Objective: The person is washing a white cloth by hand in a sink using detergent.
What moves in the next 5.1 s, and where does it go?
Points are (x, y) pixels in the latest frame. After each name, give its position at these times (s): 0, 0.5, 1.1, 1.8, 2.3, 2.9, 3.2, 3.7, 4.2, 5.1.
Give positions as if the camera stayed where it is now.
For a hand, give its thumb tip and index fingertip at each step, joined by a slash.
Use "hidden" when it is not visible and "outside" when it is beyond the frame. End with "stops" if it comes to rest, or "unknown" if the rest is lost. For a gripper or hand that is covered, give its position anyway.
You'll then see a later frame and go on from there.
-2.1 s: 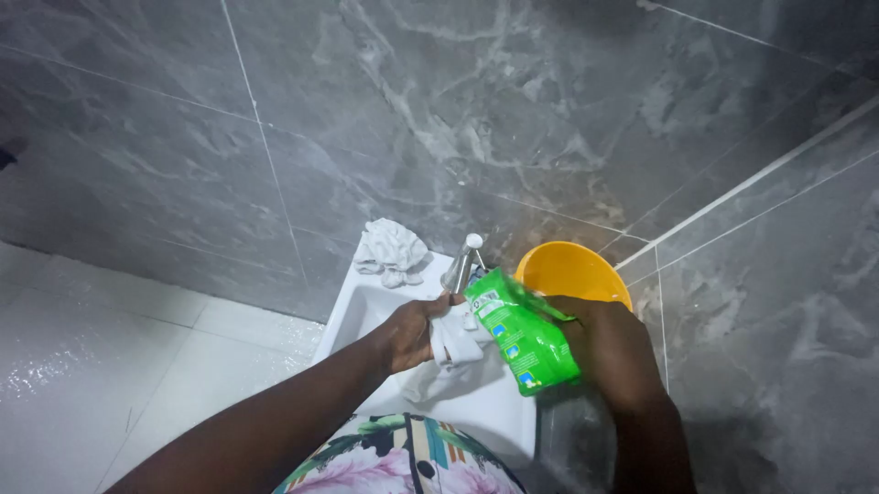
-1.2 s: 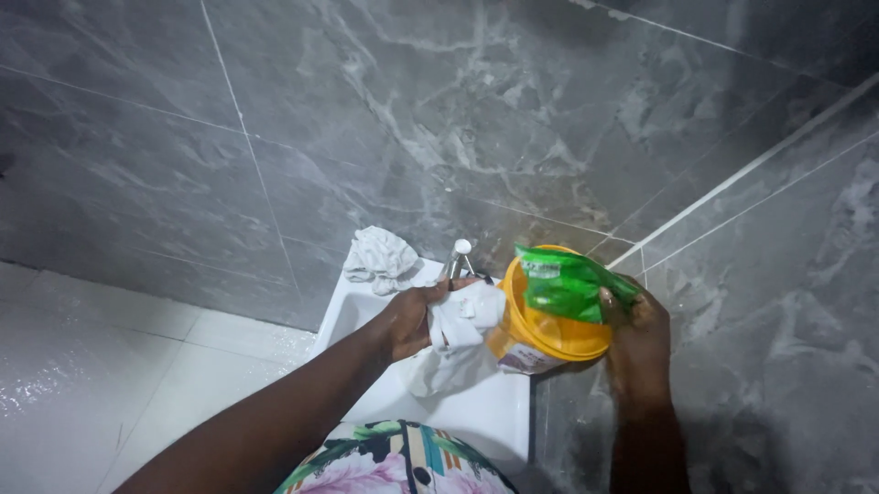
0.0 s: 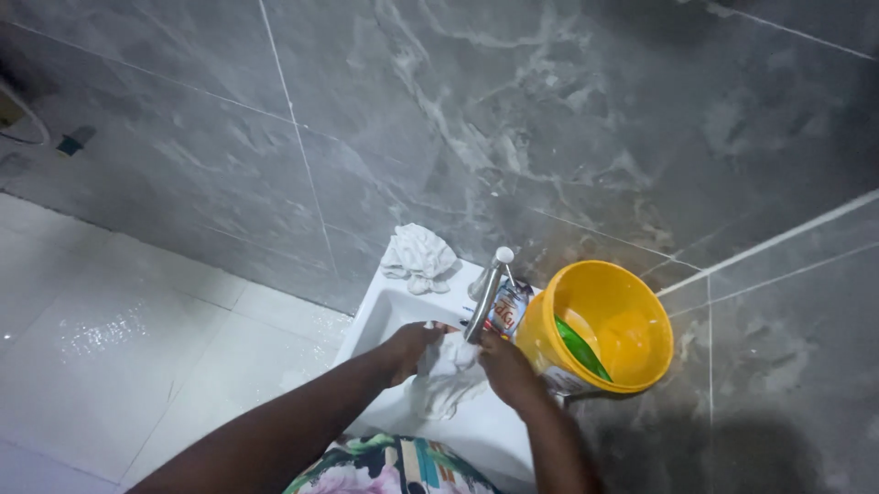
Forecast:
wet white cloth: (450, 368) (442, 364) (447, 380) (447, 364) (458, 374) (471, 386) (471, 381) (470, 373) (461, 371) hidden
left hand: (441, 329)/(458, 337) (438, 326)/(453, 340) (458, 359)/(461, 369) (453, 359)/(475, 362) (474, 355)/(487, 374) (479, 348)/(488, 366) (474, 355)/(485, 354) (481, 377)/(479, 365) (478, 330)/(475, 338) (496, 320)/(507, 329)
right hand: (480, 358)/(469, 345) (450, 339)/(447, 341) (454, 343)/(449, 361) (456, 340)/(457, 355) (477, 343)/(479, 359) (478, 341)/(479, 355) (447, 351)/(454, 370) (507, 337)/(515, 354) (497, 376)/(500, 368) (446, 332)/(456, 352)

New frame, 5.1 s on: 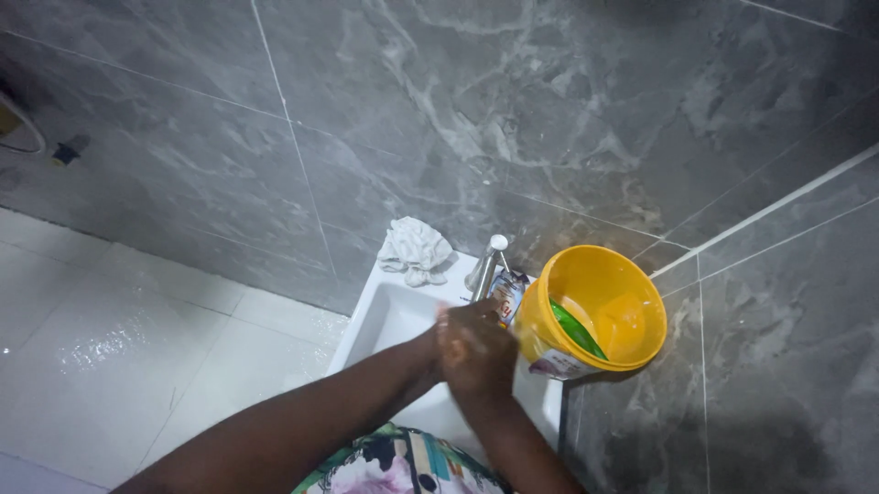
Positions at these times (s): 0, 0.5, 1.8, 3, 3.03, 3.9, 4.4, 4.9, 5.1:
wet white cloth: hidden hidden (469, 361) (460, 345) (460, 345) (462, 378) (464, 382) (424, 388) (425, 382)
left hand: (488, 306)/(499, 316) (476, 321)/(491, 326) (466, 317)/(473, 331) (417, 257)/(438, 270) (422, 261)/(440, 272) (476, 326)/(491, 338) (478, 352)/(489, 360) (431, 355)/(430, 357) (422, 358)/(413, 349)
right hand: (436, 317)/(447, 337) (445, 330)/(451, 341) (494, 312)/(501, 329) (488, 368)/(490, 365) (491, 361)/(494, 358) (478, 318)/(475, 329) (485, 333)/(485, 354) (434, 347)/(428, 339) (437, 341)/(433, 335)

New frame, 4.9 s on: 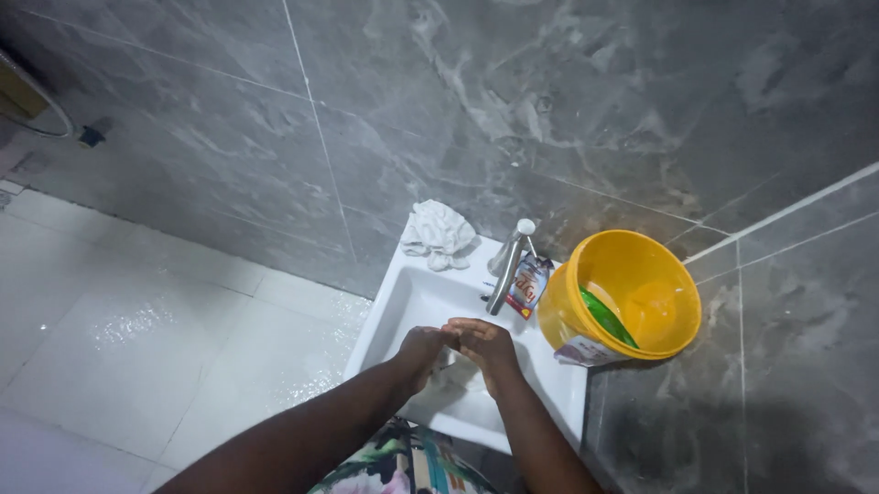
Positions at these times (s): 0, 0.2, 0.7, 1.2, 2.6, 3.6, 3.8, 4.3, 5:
wet white cloth: (450, 373) (451, 367) (490, 354) (493, 345) (475, 328) (483, 401) (500, 358) (493, 359) (513, 325)
left hand: (457, 341)/(456, 342) (448, 342)/(438, 333) (481, 302)/(490, 306) (496, 286)/(510, 296) (461, 306)/(480, 327) (506, 357)/(516, 366) (514, 342)/(521, 370) (489, 336)/(492, 340) (493, 292)/(499, 305)
right hand: (460, 333)/(453, 324) (463, 326)/(458, 319) (529, 246)/(536, 236) (538, 240)/(539, 221) (467, 336)/(472, 329) (501, 331)/(507, 333) (514, 328)/(505, 334) (517, 354)/(516, 341) (556, 300)/(560, 304)

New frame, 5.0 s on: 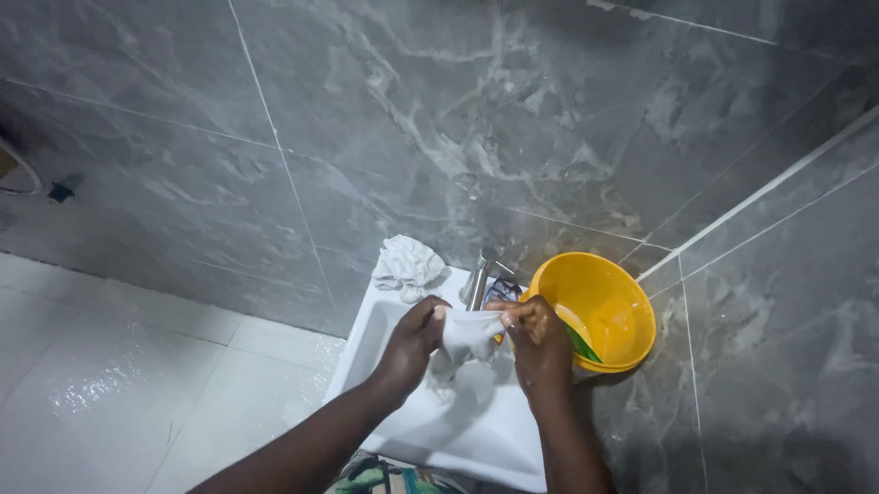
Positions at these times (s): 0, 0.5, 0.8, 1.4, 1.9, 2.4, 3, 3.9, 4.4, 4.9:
wet white cloth: (467, 340) (474, 341) (477, 349) (468, 347) (483, 344) (471, 370) (465, 363) (465, 335) (471, 355) (440, 374)
left hand: (446, 311)/(453, 323) (444, 334)/(454, 327) (426, 322)/(442, 316) (421, 303)/(432, 309) (459, 307)/(458, 320) (472, 314)/(491, 332) (467, 314)/(480, 327) (398, 333)/(407, 314) (421, 314)/(446, 318) (428, 340)/(430, 346)
right hand: (503, 314)/(507, 318) (512, 295)/(508, 299) (491, 316)/(507, 308) (517, 326)/(515, 320) (527, 299)/(516, 304) (483, 297)/(486, 307) (479, 305)/(484, 311) (527, 301)/(521, 305) (527, 293)/(515, 304) (451, 360)/(460, 356)

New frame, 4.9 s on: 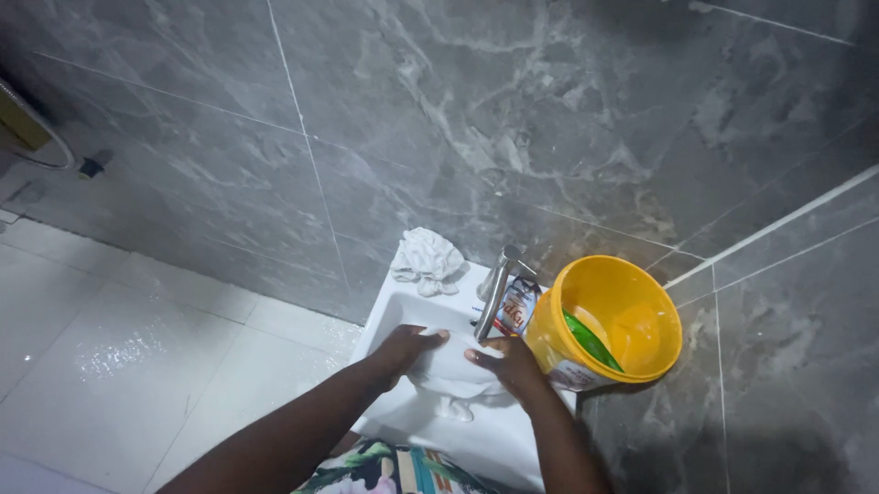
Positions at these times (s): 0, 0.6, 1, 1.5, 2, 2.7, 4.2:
wet white cloth: (455, 370) (453, 365) (456, 379) (474, 389) (471, 380) stops
left hand: (445, 335)/(446, 341) (437, 322)/(444, 338) (448, 344)/(451, 366) (478, 345)/(480, 367) (475, 339)/(492, 355) (471, 341)/(483, 357) (479, 339)/(493, 356)
right hand: (466, 357)/(476, 353) (467, 335)/(466, 336) (461, 345)/(460, 356) (488, 318)/(490, 320) (483, 327)/(480, 331) (481, 325)/(483, 331) (491, 325)/(497, 324)

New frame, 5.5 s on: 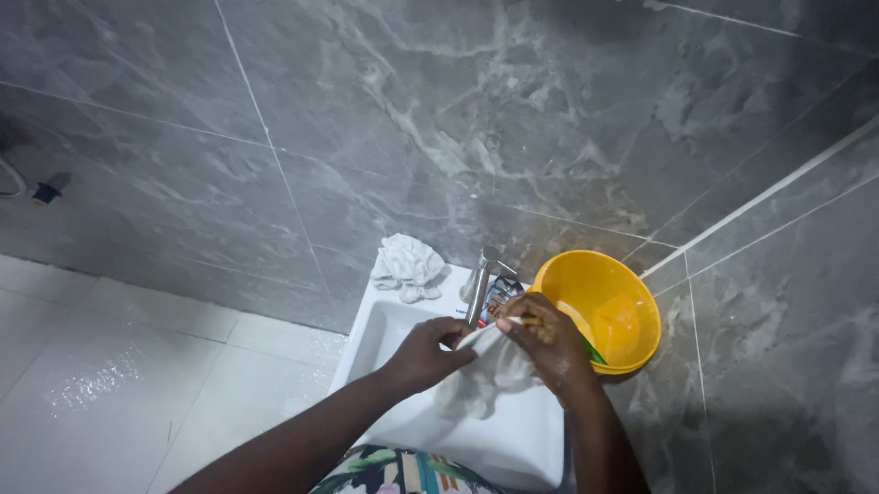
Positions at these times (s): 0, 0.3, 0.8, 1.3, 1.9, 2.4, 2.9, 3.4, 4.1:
wet white cloth: (486, 362) (480, 346) (455, 414) (462, 397) (471, 376) (476, 360) (458, 389) (456, 412) (474, 371)
left hand: (471, 354)/(471, 338) (450, 341)/(463, 342) (455, 326)/(472, 327) (470, 336)/(482, 342) (453, 311)/(479, 337) (464, 358)/(474, 356) (469, 327)/(483, 338) (464, 342)/(475, 344) (450, 370)/(447, 362)
right hand: (498, 327)/(506, 322) (520, 308)/(517, 316) (437, 344)/(432, 347) (417, 342)/(432, 359) (490, 324)/(486, 341) (511, 319)/(508, 322) (452, 331)/(452, 339) (451, 323)/(458, 348) (478, 357)/(496, 354)

